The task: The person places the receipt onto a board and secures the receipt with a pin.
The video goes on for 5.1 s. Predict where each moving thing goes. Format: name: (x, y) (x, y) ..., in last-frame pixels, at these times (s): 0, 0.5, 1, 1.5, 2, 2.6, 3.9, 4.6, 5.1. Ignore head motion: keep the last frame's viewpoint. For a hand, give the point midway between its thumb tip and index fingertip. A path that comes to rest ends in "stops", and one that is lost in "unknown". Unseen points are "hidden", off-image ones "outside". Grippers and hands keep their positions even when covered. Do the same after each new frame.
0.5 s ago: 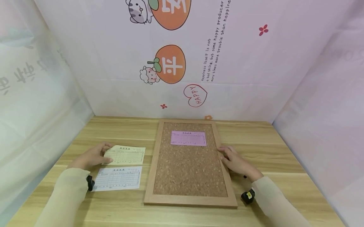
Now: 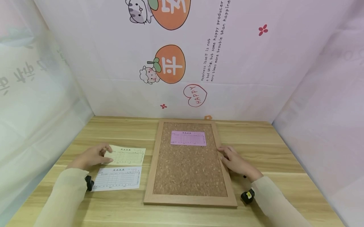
yellow receipt: (125, 156) (126, 155) (126, 154) (126, 153) (127, 149) (132, 145) (156, 143) (168, 145) (175, 146)
left hand: (115, 157) (116, 157) (115, 152) (115, 148) (115, 145) (118, 141) (143, 140) (156, 142) (161, 142)
right hand: (222, 152) (222, 152) (223, 152) (223, 152) (222, 152) (222, 152) (220, 152) (211, 150) (204, 151)

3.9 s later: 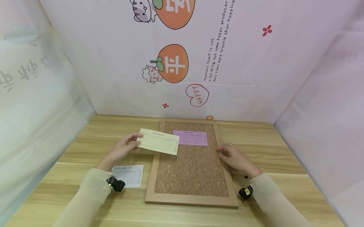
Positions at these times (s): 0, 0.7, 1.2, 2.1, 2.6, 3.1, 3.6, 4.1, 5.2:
yellow receipt: (158, 142) (170, 145) (177, 145) (186, 148) (187, 152) (188, 154) stops
left hand: (145, 139) (158, 141) (163, 142) (173, 146) (173, 151) (175, 155) (176, 154) stops
right hand: (222, 152) (213, 151) (205, 151) (206, 153) (208, 155) stops

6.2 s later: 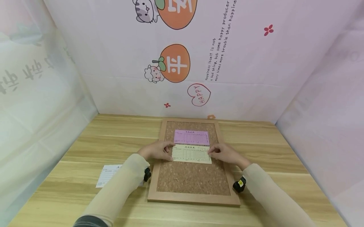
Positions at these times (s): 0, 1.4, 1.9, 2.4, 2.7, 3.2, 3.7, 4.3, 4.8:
green pushpin: hidden (237, 154) (237, 154) (236, 154) (236, 154) (236, 152) (236, 152) (231, 149) (217, 146)
right hand: (213, 154) (240, 151) (239, 153) (240, 153) (240, 153) (240, 152) (241, 152) (234, 147) (222, 145)

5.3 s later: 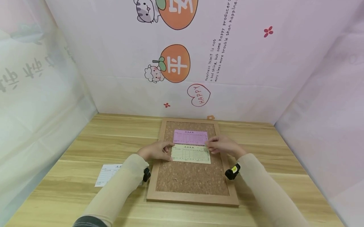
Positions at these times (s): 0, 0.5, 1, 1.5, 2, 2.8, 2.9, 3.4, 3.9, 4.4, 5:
green pushpin: (205, 145) (196, 144) (192, 145) (189, 145) stops
right hand: (210, 144) (200, 144) (195, 143) stops

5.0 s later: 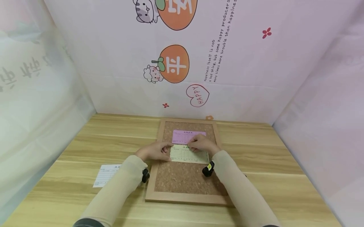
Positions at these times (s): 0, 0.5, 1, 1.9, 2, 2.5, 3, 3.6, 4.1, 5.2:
left hand: (176, 152) (175, 152) (175, 152) (175, 152) (176, 152) (175, 152) (175, 152) (168, 155) (145, 159) (119, 169)
right hand: (192, 146) (195, 146) (202, 148) (218, 152) (219, 153) (222, 153) stops

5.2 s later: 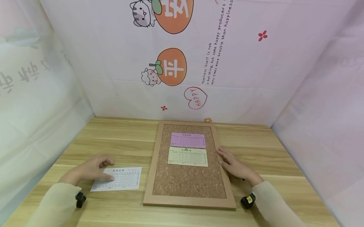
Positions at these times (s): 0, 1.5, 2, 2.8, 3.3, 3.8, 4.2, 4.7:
white receipt: (117, 179) (117, 179) (116, 179) (117, 176) (117, 173) (118, 170) (118, 168) (120, 165)
left hand: (117, 172) (114, 175) (114, 175) (112, 170) (112, 166) (112, 163) (111, 160) (112, 158)

